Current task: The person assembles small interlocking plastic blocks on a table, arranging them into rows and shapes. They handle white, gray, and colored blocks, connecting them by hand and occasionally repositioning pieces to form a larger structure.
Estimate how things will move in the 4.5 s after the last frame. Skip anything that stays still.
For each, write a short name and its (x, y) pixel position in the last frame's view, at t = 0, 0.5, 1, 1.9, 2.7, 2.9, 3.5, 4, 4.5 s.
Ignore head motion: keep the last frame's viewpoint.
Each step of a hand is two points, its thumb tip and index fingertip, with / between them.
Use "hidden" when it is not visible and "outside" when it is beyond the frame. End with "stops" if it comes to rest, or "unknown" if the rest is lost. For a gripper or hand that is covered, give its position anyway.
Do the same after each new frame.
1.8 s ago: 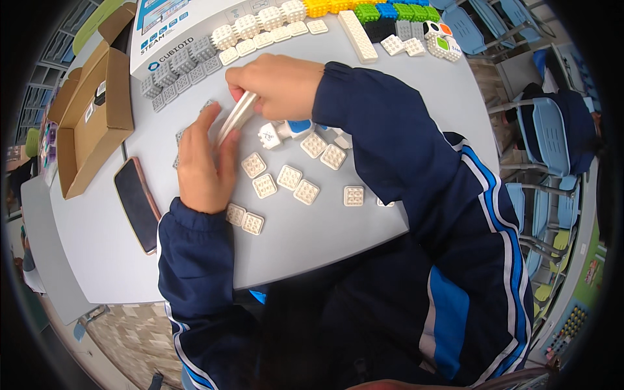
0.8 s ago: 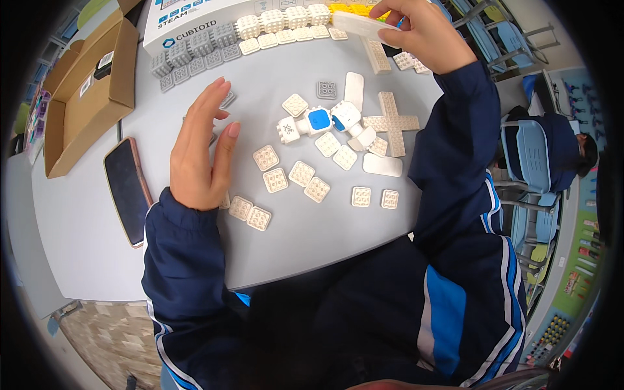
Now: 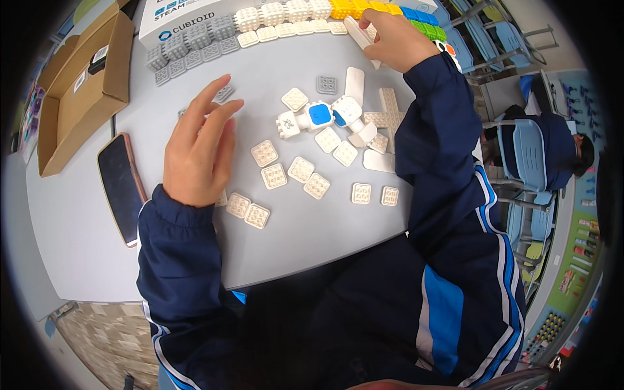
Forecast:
stack of long white plates: (361, 39) (361, 42) (360, 46) (360, 47) (353, 48) (350, 48) (365, 46) stops
left hand: (225, 124)/(236, 106) (226, 126)/(238, 108) (227, 127)/(239, 110) (221, 130)/(235, 116) (222, 132)/(234, 115) (218, 127)/(233, 111) (219, 127)/(232, 112) (171, 104)/(150, 82) (166, 97)/(145, 83)
right hand: (369, 48)/(363, 25) (363, 52)/(361, 28) (373, 40)/(374, 31) (364, 47)/(374, 39) (353, 51)/(366, 59) (353, 47)/(366, 52) (357, 43)/(363, 30) (363, 42)/(354, 26) (360, 40)/(355, 22)

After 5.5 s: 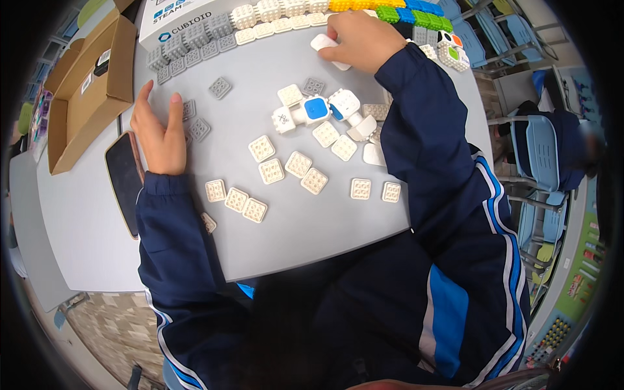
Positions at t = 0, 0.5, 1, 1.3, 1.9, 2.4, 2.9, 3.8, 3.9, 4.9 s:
short white rounded plate: (331, 52) (339, 48) (350, 49) stops
short white rounded plate: (375, 155) (375, 155) (375, 155) (375, 155) (375, 155) (390, 168) (348, 43) (351, 48) stops
white cross-shaped plate: (383, 110) (383, 110) (383, 110) (383, 110) (383, 110) (383, 110) (383, 110) (427, 118) (433, 117) (435, 82)
left hand: (177, 98)/(153, 85) (178, 98)/(159, 84) (178, 98)/(163, 84) (178, 98)/(163, 84) (177, 98)/(163, 84) (175, 98)/(161, 86) (176, 97)/(162, 84) (168, 103)/(157, 89) stops
right hand: (328, 51)/(340, 36) (336, 46)/(330, 32) (355, 47)/(349, 29) (357, 48)/(350, 29) (388, 138)/(386, 116) (395, 177)/(402, 155) (343, 48)/(364, 41) (430, 137)/(426, 120) (439, 135)/(436, 118) (367, 137)/(370, 101)

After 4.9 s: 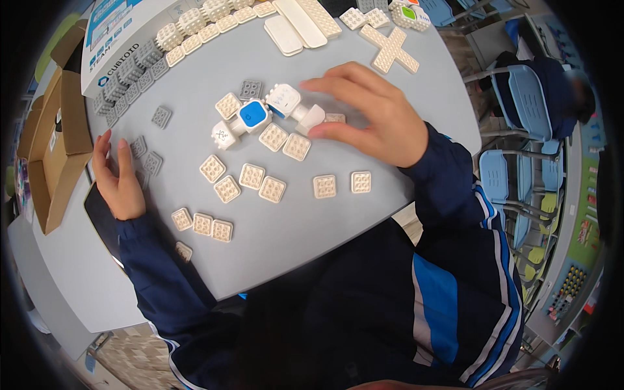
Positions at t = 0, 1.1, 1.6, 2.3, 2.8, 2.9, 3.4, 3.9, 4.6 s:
white motor block with blue top: (244, 121) (253, 132) (252, 138) (442, 70) (438, 59) stops
white and blue motor block: (292, 106) (225, 115) (224, 119) (436, 52) (429, 41) stops
gray square tile: (252, 90) (252, 90) (252, 90) (252, 90) (252, 90) (252, 90) (252, 90) (240, 85) (224, 79)
white square tile: (273, 137) (273, 137) (273, 137) (273, 137) (273, 137) (273, 137) (273, 137) (240, 118) (246, 117)
white square tile: (252, 176) (252, 176) (252, 176) (252, 176) (252, 176) (252, 176) (252, 176) (219, 125) (225, 126)
white square tile: (272, 189) (272, 189) (272, 189) (272, 189) (272, 189) (272, 189) (272, 189) (233, 146) (236, 151)
white square tile: (213, 169) (213, 169) (213, 169) (213, 169) (213, 169) (213, 169) (213, 169) (202, 147) (191, 120)
white square tile: (226, 189) (226, 189) (226, 189) (226, 189) (226, 189) (226, 189) (226, 189) (200, 134) (205, 136)
white square tile: (325, 186) (325, 186) (325, 186) (325, 186) (325, 186) (325, 186) (299, 177) (254, 129) (262, 136)
white square tile: (202, 224) (202, 224) (202, 224) (202, 224) (202, 224) (202, 224) (204, 221) (199, 192) (195, 152)
white square tile: (221, 231) (221, 231) (221, 231) (221, 231) (221, 231) (221, 231) (223, 227) (202, 161) (206, 169)
left hand: (121, 143)/(108, 133) (127, 134)/(114, 120) (128, 134)/(115, 120) (129, 138)/(118, 124) (126, 144)/(114, 128) (146, 165)/(115, 137) (247, 238)/(181, 189) (228, 155)/(197, 107) (229, 180)/(199, 120)
right hand: (320, 124)/(314, 84) (268, 142)/(225, 105) (261, 148)/(227, 108) (434, 69)/(451, 52) (428, 72)/(457, 47) (380, 151)/(400, 87) (302, 208)/(250, 126) (233, 146)/(209, 99) (234, 89)/(235, 75)

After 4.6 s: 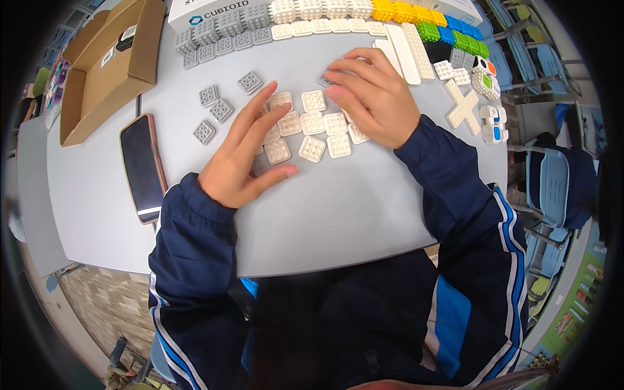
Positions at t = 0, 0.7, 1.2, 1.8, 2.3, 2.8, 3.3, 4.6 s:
gray square tile: (327, 80) (264, 61) (262, 54) hidden hidden hidden (252, 60) (251, 55)
gray square tile: (251, 83) (242, 85) (240, 74) (214, 70) (207, 71) (224, 62) stops
gray square tile: (210, 96) (211, 93) (217, 85) (193, 76) stops
gray square tile: (205, 132) (199, 123) hidden hidden hidden hidden (192, 113) (227, 61)
left hand: (291, 172)/(289, 107) (217, 118)/(216, 91) (212, 101)/(215, 82) (198, 92)/(191, 76) (203, 91)/(192, 75) (200, 88)/(186, 65) (188, 120)/(190, 103) (214, 93)/(226, 65)
right hand: (330, 93)/(334, 80) (260, 87)/(245, 78) (250, 81)/(245, 68) (217, 99)/(218, 71) (216, 102)/(216, 73) (216, 88)/(216, 58) (263, 71)/(257, 60) (250, 76)/(241, 45)

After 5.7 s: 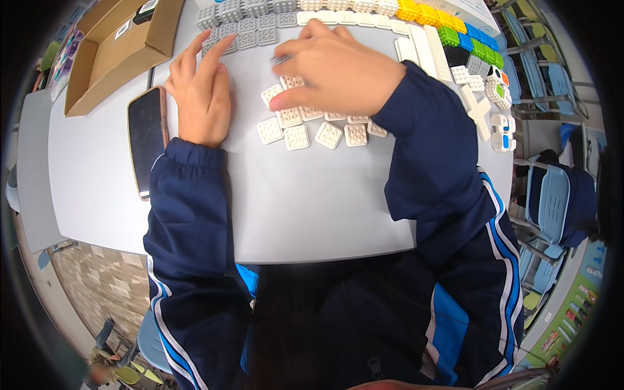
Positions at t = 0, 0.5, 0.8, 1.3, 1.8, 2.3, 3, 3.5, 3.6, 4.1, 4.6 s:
gray square tile: (280, 64) (290, 36) stops
white square tile: (334, 89) (334, 89) (334, 89) (334, 89) (335, 88) (321, 76) (343, 69) (344, 69) (343, 68) (348, 53) (355, 44)
white square tile: hidden hidden (390, 92) hidden hidden hidden (379, 84) (380, 71) (380, 70) (384, 53) (389, 43)
white square tile: (376, 109) (376, 109) (376, 109) (376, 109) hidden hidden (374, 98) (371, 72) (371, 71) (377, 55) (382, 46)
white square tile: (293, 81) (293, 81) (293, 81) (293, 81) (293, 81) (293, 81) (316, 68) (318, 68) (317, 67) (324, 54) (331, 45)
white square tile: (273, 97) (273, 97) (273, 97) (273, 97) (272, 96) (279, 85) (300, 69) (301, 70) (301, 70) (308, 57) (317, 48)
left hand: (218, 70)/(234, 40) (221, 70)/(238, 48) (222, 71)/(239, 50) (234, 85)/(256, 69) (241, 107)/(264, 97) (242, 102)/(270, 87) (266, 92)/(293, 73) (267, 92)/(293, 73) (270, 92)/(294, 74) (292, 85)/(301, 64) (300, 77)/(304, 56)
right hand: (276, 107)/(294, 76) (295, 73)/(296, 34) (295, 75)/(302, 44) (288, 81)/(300, 43) (341, 89)/(333, 78) (332, 81)/(325, 73) (384, 126)/(379, 101) (365, 112)/(372, 78) (362, 112)/(371, 77) (371, 87)/(380, 43) (373, 74)/(381, 42)

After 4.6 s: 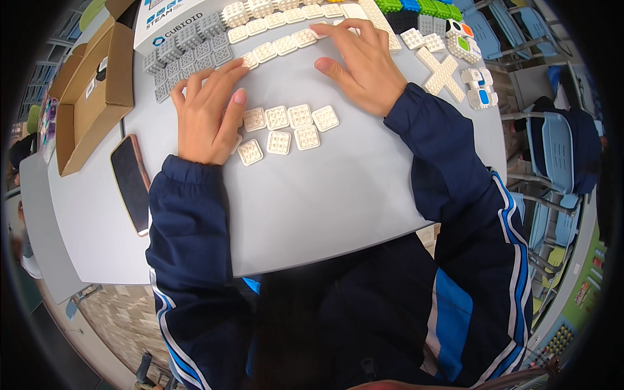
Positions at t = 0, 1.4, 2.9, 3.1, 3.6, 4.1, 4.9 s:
white square tile: (285, 45) (282, 36) stops
white square tile: (299, 116) (299, 116) (299, 116) (299, 116) (299, 116) (302, 113) (304, 62)
white square tile: (277, 118) (277, 118) (277, 118) (277, 118) (277, 118) (280, 113) (283, 66)
white square tile: (265, 53) (262, 41) stops
white square tile: (254, 120) (254, 120) (254, 120) (254, 120) (254, 120) (258, 114) (262, 72)
white square tile: (326, 119) (326, 119) (326, 119) (326, 119) (326, 116) (326, 113) (323, 52)
white square tile: (249, 61) (243, 48) stops
white square tile: (237, 134) (237, 134) (237, 134) (237, 134) (237, 134) (233, 101) (226, 73)
white square tile: (228, 154) (228, 154) (228, 154) (228, 154) (236, 126) (238, 119) (242, 82)
left hand: (241, 94)/(243, 72) (249, 92)/(238, 54) (222, 117)/(228, 96) (223, 160)/(226, 140) (231, 157)/(231, 132) (237, 155)/(237, 121) (246, 112)/(243, 87)
right hand: (313, 68)/(313, 32) (314, 67)/(315, 40) (302, 52)/(310, 45) (317, 91)/(318, 81) (335, 150)/(334, 124) (333, 150)/(332, 120) (325, 86)/(329, 63)

